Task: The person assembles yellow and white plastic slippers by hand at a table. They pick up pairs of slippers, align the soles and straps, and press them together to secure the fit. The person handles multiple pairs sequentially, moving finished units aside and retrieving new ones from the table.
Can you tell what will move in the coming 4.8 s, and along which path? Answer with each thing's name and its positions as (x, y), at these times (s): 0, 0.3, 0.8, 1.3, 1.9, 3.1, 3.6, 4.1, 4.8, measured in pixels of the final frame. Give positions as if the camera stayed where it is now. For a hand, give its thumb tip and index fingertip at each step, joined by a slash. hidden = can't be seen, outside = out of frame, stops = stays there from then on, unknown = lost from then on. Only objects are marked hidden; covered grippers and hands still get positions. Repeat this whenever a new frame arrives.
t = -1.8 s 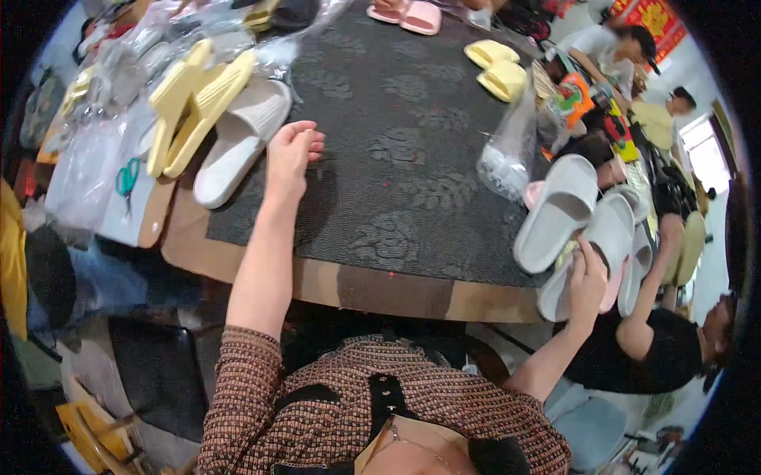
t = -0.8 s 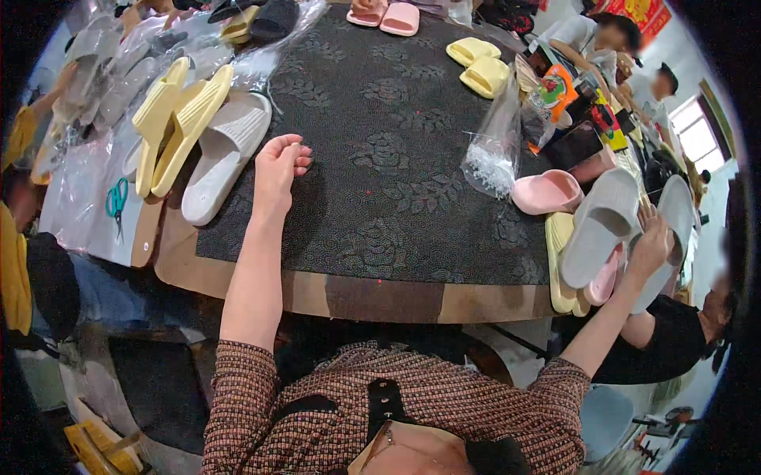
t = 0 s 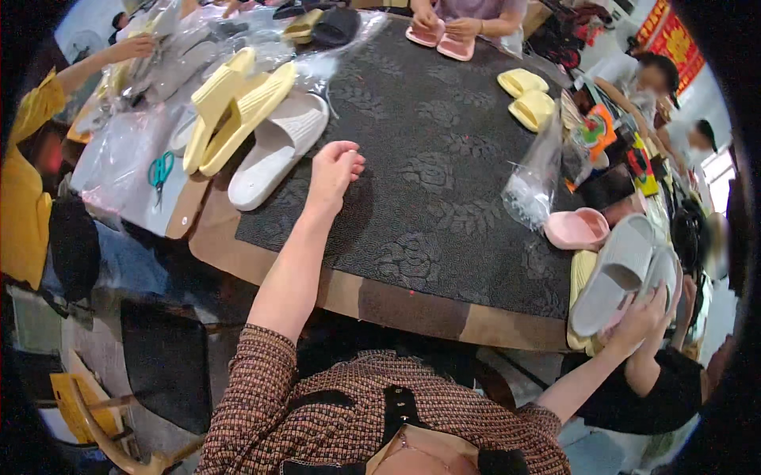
yellow slipper: (218, 101) (218, 101) (217, 94) (308, 95) (393, 135) (379, 201) (386, 234) (392, 250) (392, 250)
yellow slipper with size sticker: (250, 115) (250, 115) (254, 105) (343, 129) (451, 203) (458, 256) (452, 244) stops
left hand: (357, 154)/(356, 147) (340, 143)/(341, 136) (216, 110)/(204, 106) (301, 117)/(300, 104) (376, 177)/(379, 152) (382, 237)/(377, 211) (396, 259)/(393, 241) (436, 167)/(453, 159) (428, 178)/(435, 177)
right hand: (652, 292)/(665, 279) (585, 248)/(587, 231) (445, 247)/(438, 236) (458, 236)/(453, 222) (494, 206)/(483, 183) (487, 233)/(484, 202) (483, 226)/(481, 190) (482, 224)/(480, 190) (474, 224)/(473, 193)

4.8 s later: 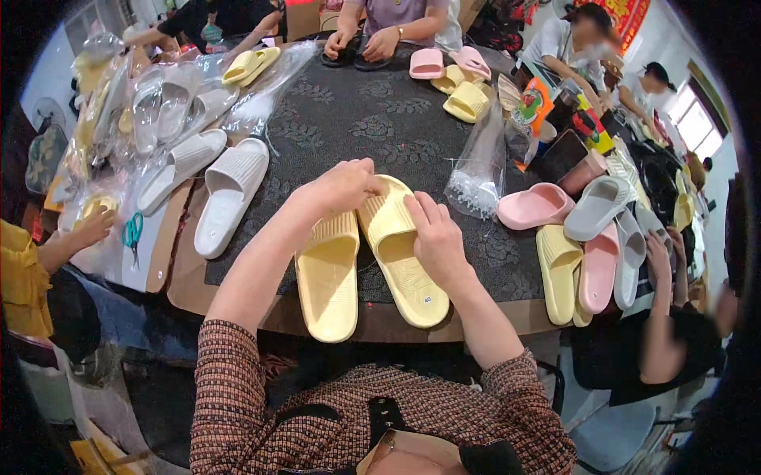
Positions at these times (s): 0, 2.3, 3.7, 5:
yellow slipper with size sticker: (402, 249) (397, 265) stops
left hand: (370, 194)/(378, 192) (358, 185)/(363, 187) (339, 176)/(344, 181) (323, 173)/(329, 184)
right hand: (422, 228)/(413, 198) (373, 194)/(372, 192) (376, 193)/(375, 193) (380, 187)/(376, 191)

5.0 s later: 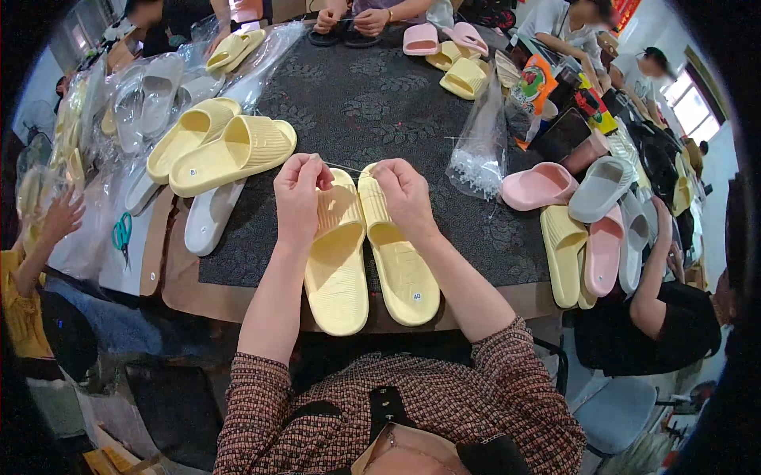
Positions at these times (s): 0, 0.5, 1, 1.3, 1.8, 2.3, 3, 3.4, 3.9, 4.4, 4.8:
yellow slipper: (337, 253) (337, 253) (339, 250) (386, 241) (560, 229) stops
yellow slipper with size sticker: (400, 249) (400, 249) (402, 233) (452, 229) (606, 240) (601, 235) (595, 259) stops
pair of yellow slippers: (218, 148) (218, 148) (218, 148) (218, 148) (218, 148) (218, 148) (223, 145) (227, 143) (226, 137) (227, 166) (236, 167)
left hand: (316, 157)/(324, 169) (300, 158)/(305, 155) (299, 158)/(303, 156) (294, 157)/(299, 152) (299, 159)/(304, 156) (300, 162)/(305, 157) (207, 144)/(199, 139) (229, 144)/(219, 137) (231, 125)/(225, 125) (237, 133)/(225, 109) (247, 155)/(238, 124)
right hand: (378, 170)/(374, 174) (384, 219)/(380, 211) (371, 253)/(364, 237) (428, 249)/(424, 239) (581, 243)/(581, 236) (584, 254)/(586, 242) (449, 242)/(445, 230) (458, 254)/(455, 244) (476, 255)/(472, 246) (409, 245)/(403, 227) (380, 271)/(373, 254)

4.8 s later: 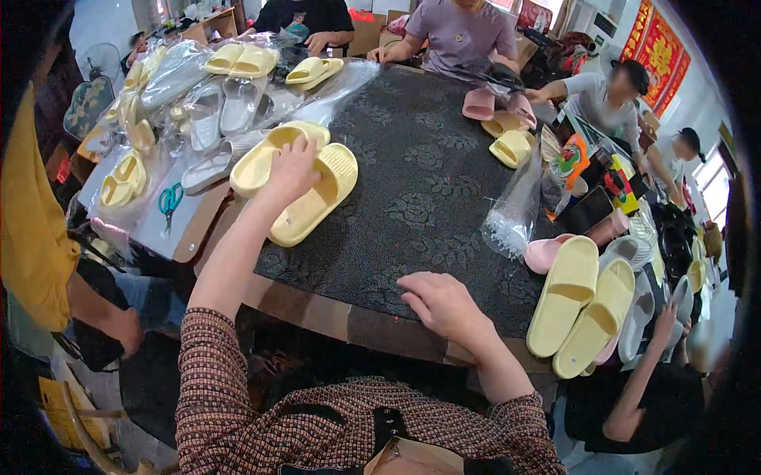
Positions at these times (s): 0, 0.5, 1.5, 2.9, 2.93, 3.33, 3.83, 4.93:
pair of yellow slippers: (297, 178) (358, 224) (398, 273) (404, 276) stops
left hand: (310, 171)/(309, 141) (352, 217)/(371, 182) (393, 280)/(390, 259) (416, 214)/(416, 214) (416, 215)/(416, 216) stops
right hand: (408, 297)/(405, 282) (450, 233)/(451, 218) (425, 178)/(420, 181) (422, 219)/(421, 218) (423, 219)/(421, 219) (423, 224)/(420, 223) stops

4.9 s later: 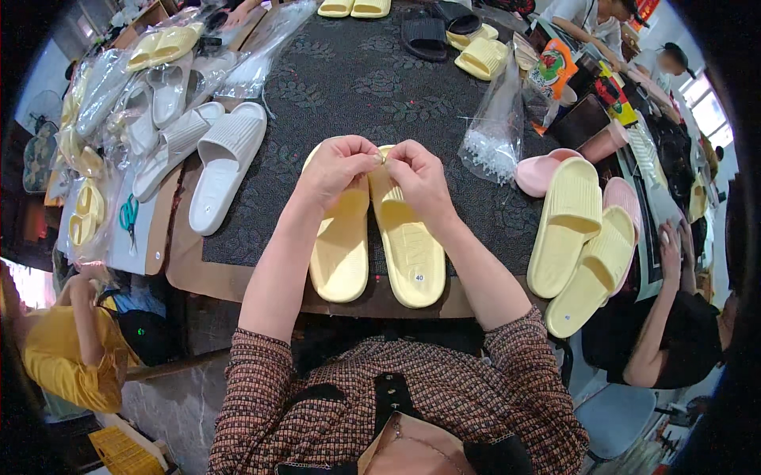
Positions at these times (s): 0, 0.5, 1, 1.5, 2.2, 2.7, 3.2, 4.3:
pair of yellow slippers: (375, 234) (375, 234) (375, 234) (375, 234) (422, 215) (632, 208) stops
pair of yellow slippers: hidden hidden hidden hidden hidden (96, 186) (96, 186) (162, 189)
left hand: (379, 159)/(378, 158) (377, 156)/(376, 154) (377, 152)/(378, 153) (309, 147)/(309, 133) (300, 148)/(306, 146) (295, 150)/(301, 150) (300, 151)/(306, 150) (177, 177)/(165, 164)
right hand: (390, 164)/(387, 164) (391, 163)/(388, 162) (391, 158)/(387, 157) (399, 230)/(390, 210) (442, 219)/(445, 217) (651, 200)/(650, 198) (635, 249)/(635, 241) (617, 248)/(627, 233)

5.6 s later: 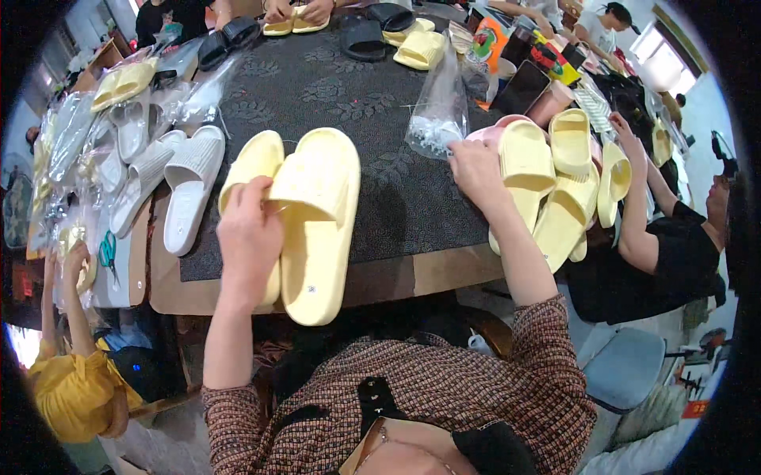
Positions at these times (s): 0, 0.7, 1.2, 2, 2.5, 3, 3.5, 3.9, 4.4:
pair of yellow slippers: (295, 216) (314, 217) stops
thin clear plastic tie: hidden hidden (446, 148) (382, 240) (334, 260) (307, 329) (282, 316) hidden hidden
left hand: (265, 205)/(264, 182) (319, 225)/(309, 186) (320, 225)/(309, 187) (353, 263)/(366, 249) (244, 259)/(257, 241) (268, 258)/(271, 241) (269, 249)/(267, 230) (279, 219)/(274, 211) (288, 203)/(281, 209)
right hand: (455, 156)/(455, 151) (455, 148)/(455, 148) (450, 146)/(454, 146) (396, 248)/(395, 227) (397, 259)/(389, 249) (358, 317)/(349, 308) (345, 306)/(339, 297) (343, 238)/(342, 232) (370, 218)/(356, 204)

